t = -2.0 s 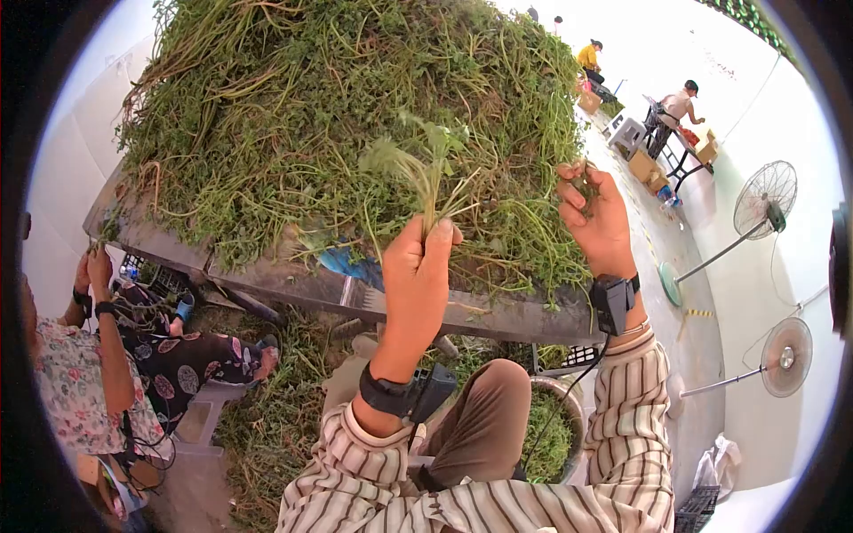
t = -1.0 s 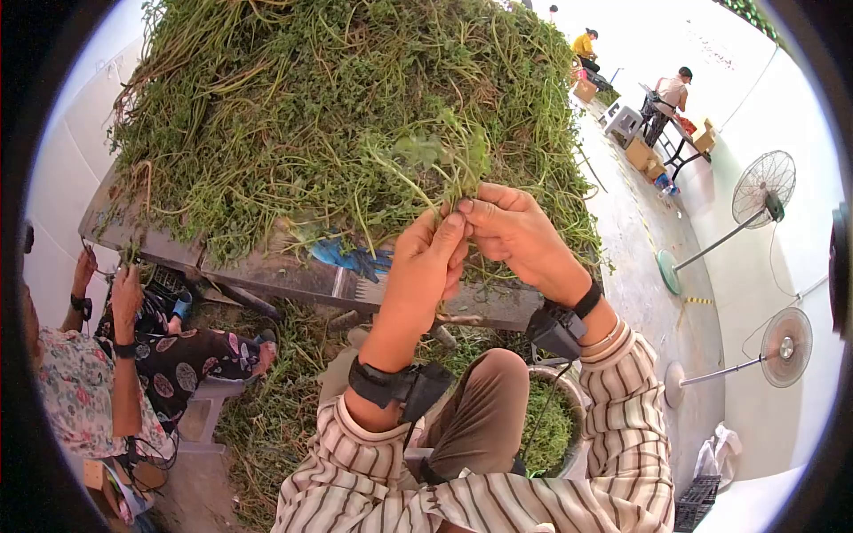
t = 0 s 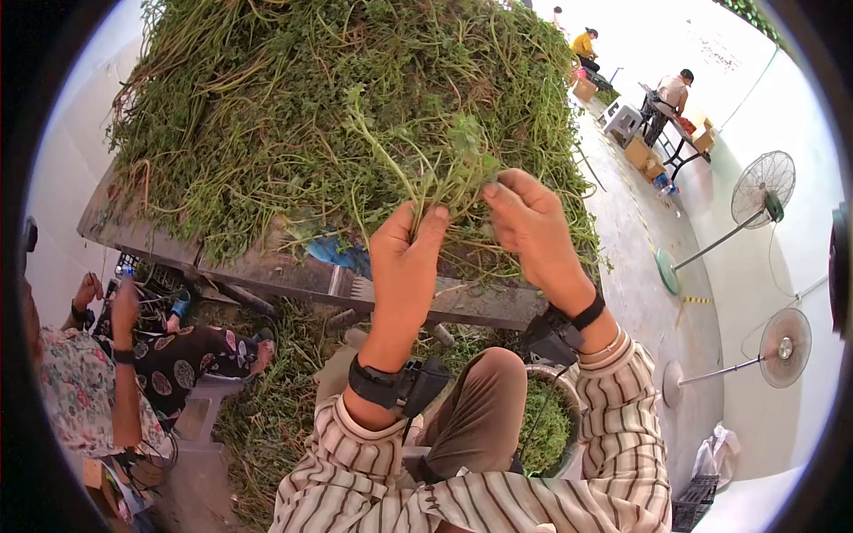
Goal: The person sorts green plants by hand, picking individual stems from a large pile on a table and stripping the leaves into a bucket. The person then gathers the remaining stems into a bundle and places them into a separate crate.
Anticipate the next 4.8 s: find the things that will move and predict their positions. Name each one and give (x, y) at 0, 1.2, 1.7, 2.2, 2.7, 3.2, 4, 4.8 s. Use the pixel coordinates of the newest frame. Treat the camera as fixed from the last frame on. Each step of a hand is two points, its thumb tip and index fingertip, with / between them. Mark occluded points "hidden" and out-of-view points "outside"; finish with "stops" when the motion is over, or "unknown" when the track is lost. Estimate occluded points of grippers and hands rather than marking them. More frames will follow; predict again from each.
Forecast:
handful of green leaves: hidden (536, 215) (539, 211) (542, 207) (546, 203) (491, 220) hidden (558, 207)
right hand: (490, 191)/(484, 197) (527, 175)/(517, 179) (475, 218)/(474, 193) (472, 208)/(465, 198) (552, 172)/(541, 178) (485, 218)/(479, 198) (469, 210)/(456, 190) (549, 183)/(539, 173)

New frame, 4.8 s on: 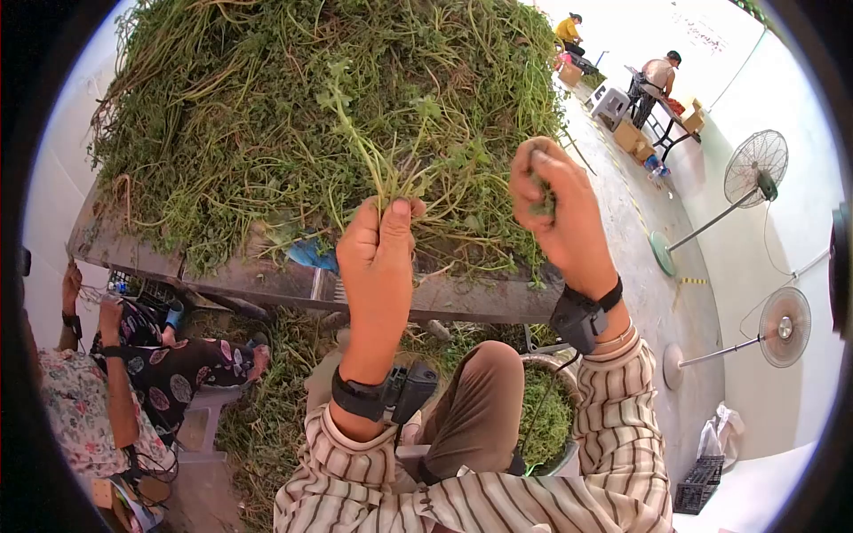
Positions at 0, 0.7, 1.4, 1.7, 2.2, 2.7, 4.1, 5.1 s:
bunch of green plant stems: (391, 181) (388, 182) (400, 184) (389, 182) (405, 186) (424, 189) (426, 189) (439, 189)
handful of green leaves: (542, 195) (515, 200) (492, 205) (547, 186) hidden hidden (544, 181) (538, 170)
left hand: (400, 200)/(416, 207) (398, 197)/(414, 208) (414, 202)/(428, 209) (405, 201)/(419, 209) (422, 204)/(431, 213) (437, 210)/(444, 221) (438, 211)/(445, 227) (447, 217)/(450, 231)
right hand: (531, 169)/(520, 159) (467, 212)/(456, 181) (480, 204)/(476, 192) (535, 162)/(523, 164) (472, 188)/(471, 182) (496, 170)/(491, 169) (534, 148)/(520, 154) (513, 170)/(493, 143)

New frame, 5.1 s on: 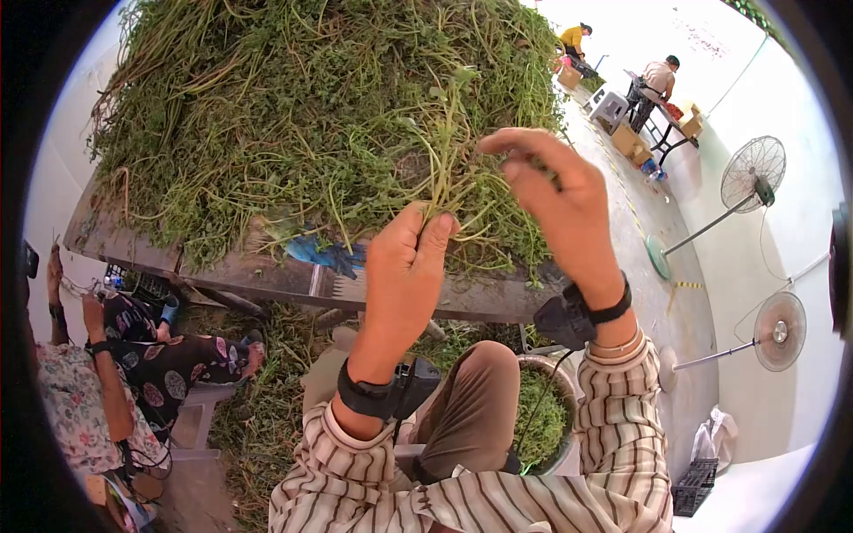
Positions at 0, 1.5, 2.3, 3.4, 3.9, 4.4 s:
bunch of green plant stems: (441, 187) (458, 200) (426, 189) (403, 226) (396, 201) (391, 190)
handful of green leaves: (540, 169) hidden (612, 197) hidden hidden hidden
left hand: (449, 214)/(451, 229) (461, 226)/(455, 238) (435, 205)/(439, 212) (380, 197)/(397, 180) (384, 191)/(401, 177) (412, 199)/(402, 170)
right hand: (515, 169)/(496, 141) (485, 172)/(466, 153) (607, 170)/(594, 163) (491, 291)/(491, 263) (448, 234)/(442, 230) (444, 232)/(451, 213)

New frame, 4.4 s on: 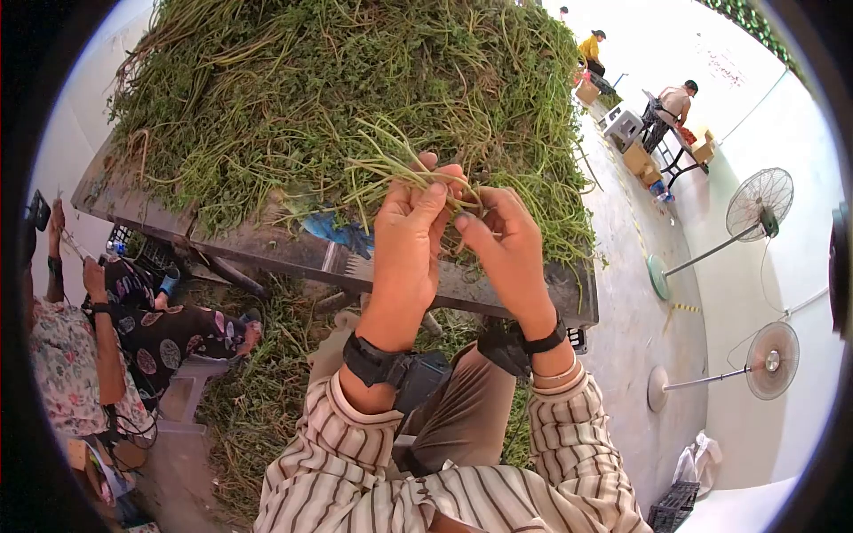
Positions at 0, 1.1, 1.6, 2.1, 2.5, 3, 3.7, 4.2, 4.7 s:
bunch of green plant stems: (418, 175) (483, 170) (494, 185) (423, 190) (461, 170) (413, 174) (429, 169) (468, 181) (535, 255)
left hand: (439, 185)/(430, 158) (451, 188)/(466, 174) (470, 194)/(487, 183) (417, 178)/(436, 165) (465, 202)/(484, 193) (429, 177)/(450, 186) (442, 184)/(457, 206) (477, 203)/(484, 225) (518, 278)/(507, 279)
right hand: (465, 220)/(472, 203) (519, 181)/(505, 190) (534, 170)/(519, 176) (564, 170)/(552, 172) (505, 189)/(504, 187) (480, 223)/(470, 228) (453, 264)/(447, 268) (461, 295)/(453, 281) (526, 257)/(513, 253)

